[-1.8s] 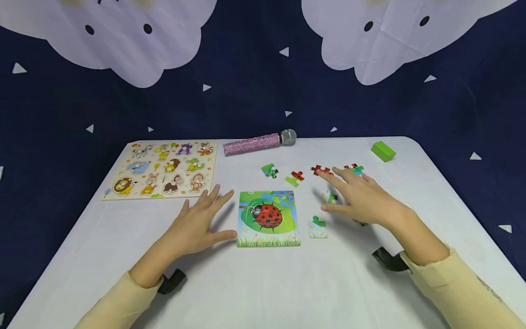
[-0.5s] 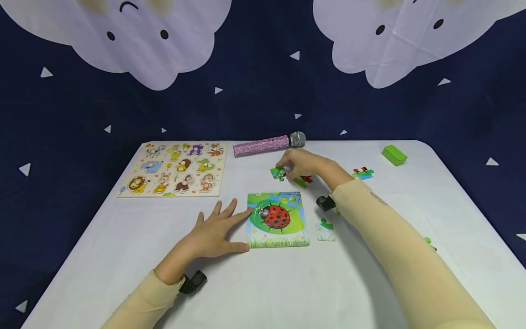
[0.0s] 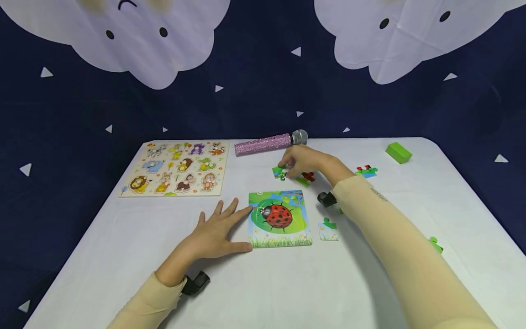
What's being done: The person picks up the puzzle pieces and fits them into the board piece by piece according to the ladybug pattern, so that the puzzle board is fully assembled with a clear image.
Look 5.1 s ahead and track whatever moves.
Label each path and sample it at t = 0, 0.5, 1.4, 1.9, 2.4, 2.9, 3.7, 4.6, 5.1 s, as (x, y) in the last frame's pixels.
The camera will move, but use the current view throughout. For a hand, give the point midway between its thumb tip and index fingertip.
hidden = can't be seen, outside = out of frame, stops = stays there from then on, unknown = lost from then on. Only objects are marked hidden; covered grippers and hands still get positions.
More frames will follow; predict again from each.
green corner puzzle piece with antenna: (280, 173) (281, 173) (259, 199) stops
right hand: (284, 172) (284, 173) (267, 200) (264, 204) (263, 205) (263, 206) (289, 172) (322, 163) (341, 160)

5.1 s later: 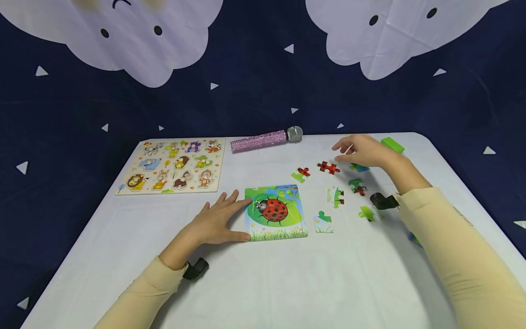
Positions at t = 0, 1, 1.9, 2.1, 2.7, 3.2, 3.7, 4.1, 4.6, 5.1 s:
blue, green and red edge puzzle piece: (359, 166) (360, 166) (364, 166) (365, 165) (366, 163) (365, 163) (364, 163) (363, 164) (353, 161) (327, 167)
right hand: (335, 156) (361, 166) (367, 167) (368, 163) (370, 166) (370, 166) (371, 167) (368, 166) (356, 165) (330, 171)

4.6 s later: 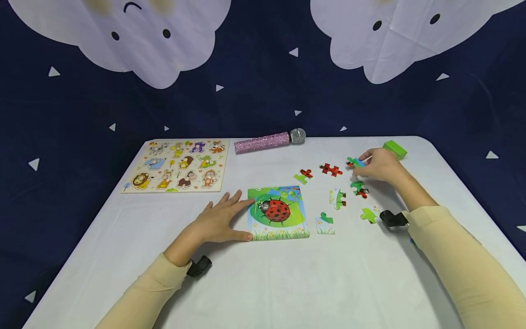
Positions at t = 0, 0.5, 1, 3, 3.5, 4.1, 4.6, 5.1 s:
blue, green and red edge puzzle piece: (355, 164) (330, 169) (305, 178) (277, 196) stops
right hand: (358, 167) (333, 173) (307, 182) (274, 202) (275, 201) (275, 199) (277, 198) (306, 181)

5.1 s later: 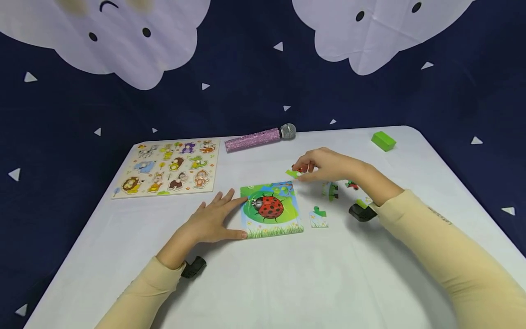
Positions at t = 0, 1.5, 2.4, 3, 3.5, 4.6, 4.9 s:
blue corner puzzle piece with green leaves: (415, 226) (415, 226) (414, 226) (409, 219) (400, 213) stops
right hand: (297, 177) (392, 212) (412, 228) (406, 222) (397, 214) (403, 215) (406, 218)

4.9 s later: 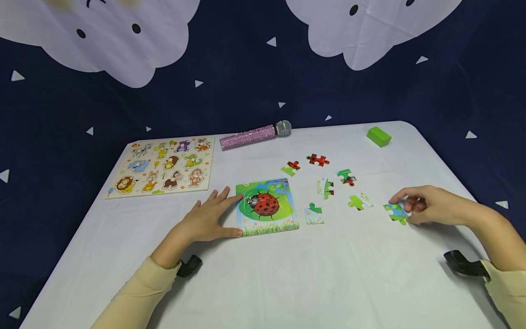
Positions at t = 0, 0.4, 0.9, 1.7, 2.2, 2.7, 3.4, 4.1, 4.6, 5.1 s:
blue corner puzzle piece with green leaves: (397, 212) (400, 212) (402, 213) (380, 195) (337, 188) (304, 188) (279, 190) stops
right hand: (401, 214) (403, 214) (406, 215) (387, 198) (346, 188) (308, 187) (285, 190) (281, 192) stops

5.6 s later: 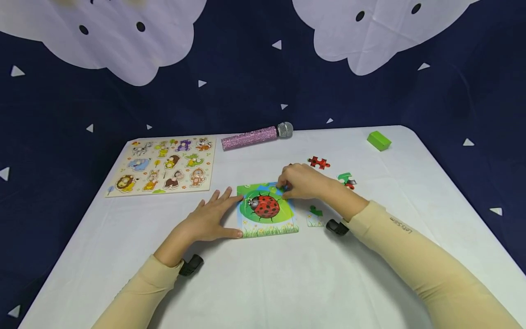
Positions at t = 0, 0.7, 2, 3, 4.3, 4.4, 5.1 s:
right hand: (281, 194) (282, 197) (306, 169) (320, 162) (343, 184) stops

